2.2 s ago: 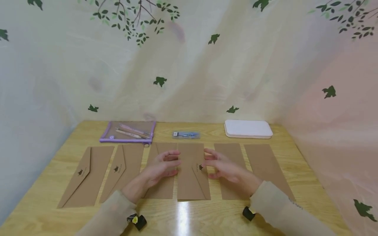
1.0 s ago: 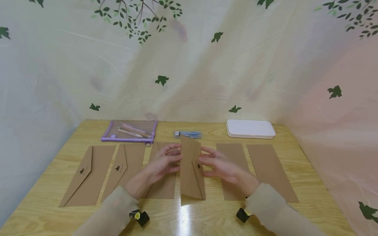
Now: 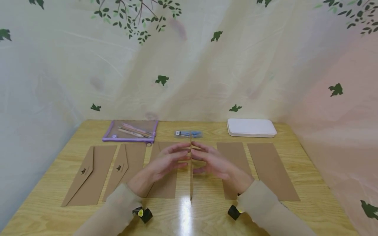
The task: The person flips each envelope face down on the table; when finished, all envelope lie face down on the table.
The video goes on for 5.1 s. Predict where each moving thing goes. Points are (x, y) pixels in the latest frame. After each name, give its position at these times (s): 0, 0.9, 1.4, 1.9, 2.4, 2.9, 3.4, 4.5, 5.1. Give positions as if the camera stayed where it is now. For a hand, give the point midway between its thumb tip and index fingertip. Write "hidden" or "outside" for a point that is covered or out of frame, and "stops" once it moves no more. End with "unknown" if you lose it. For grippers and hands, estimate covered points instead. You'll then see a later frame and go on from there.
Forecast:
brown paper envelope: (191, 167) (196, 167) (200, 168) (198, 169) stops
left hand: (189, 149) (192, 157) (190, 155) (188, 151) (191, 152) (190, 153) (178, 148) (154, 159) (155, 161)
right hand: (192, 147) (201, 148) (207, 151) (212, 155) (212, 156) (212, 155) (206, 150) (174, 157) (178, 156)

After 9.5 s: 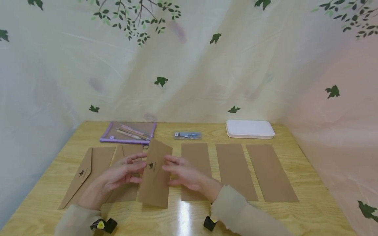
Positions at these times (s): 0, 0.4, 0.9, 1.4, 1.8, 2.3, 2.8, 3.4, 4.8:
left hand: (147, 159) (150, 156) (153, 157) (155, 159) (153, 160) (149, 159) (148, 159) (148, 160) (119, 163)
right hand: (164, 162) (156, 160) (155, 159) (159, 159) (163, 159) (171, 160) (175, 163) (176, 163) (149, 162)

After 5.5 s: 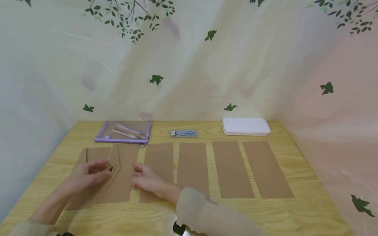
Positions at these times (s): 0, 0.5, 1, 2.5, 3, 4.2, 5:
left hand: (109, 167) (107, 168) (107, 168) (108, 167) (107, 166) (95, 166) (102, 167)
right hand: (131, 172) (132, 173) (134, 172) (132, 171) (133, 170) (128, 175) (122, 175)

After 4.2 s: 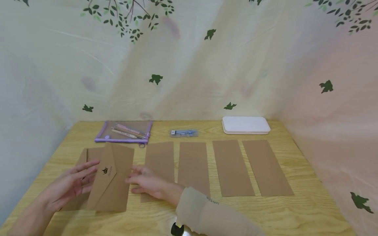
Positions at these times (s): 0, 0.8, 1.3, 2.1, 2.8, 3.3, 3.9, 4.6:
brown paper envelope: (112, 178) (113, 176) (115, 178) (120, 181) (121, 184) (120, 183) stops
left hand: (95, 166) (102, 167) (110, 173) (114, 175) (111, 172) (109, 168) (109, 171) (110, 166)
right hand: (128, 174) (122, 175) (115, 178) (120, 176) (131, 179) (132, 177) (132, 178) (134, 171)

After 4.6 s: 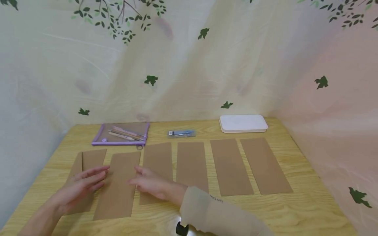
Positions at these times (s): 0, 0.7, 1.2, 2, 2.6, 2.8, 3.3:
left hand: (107, 170) (68, 171) (68, 176) (70, 173) stops
right hand: (131, 174) (108, 176) (97, 176) (95, 180) stops

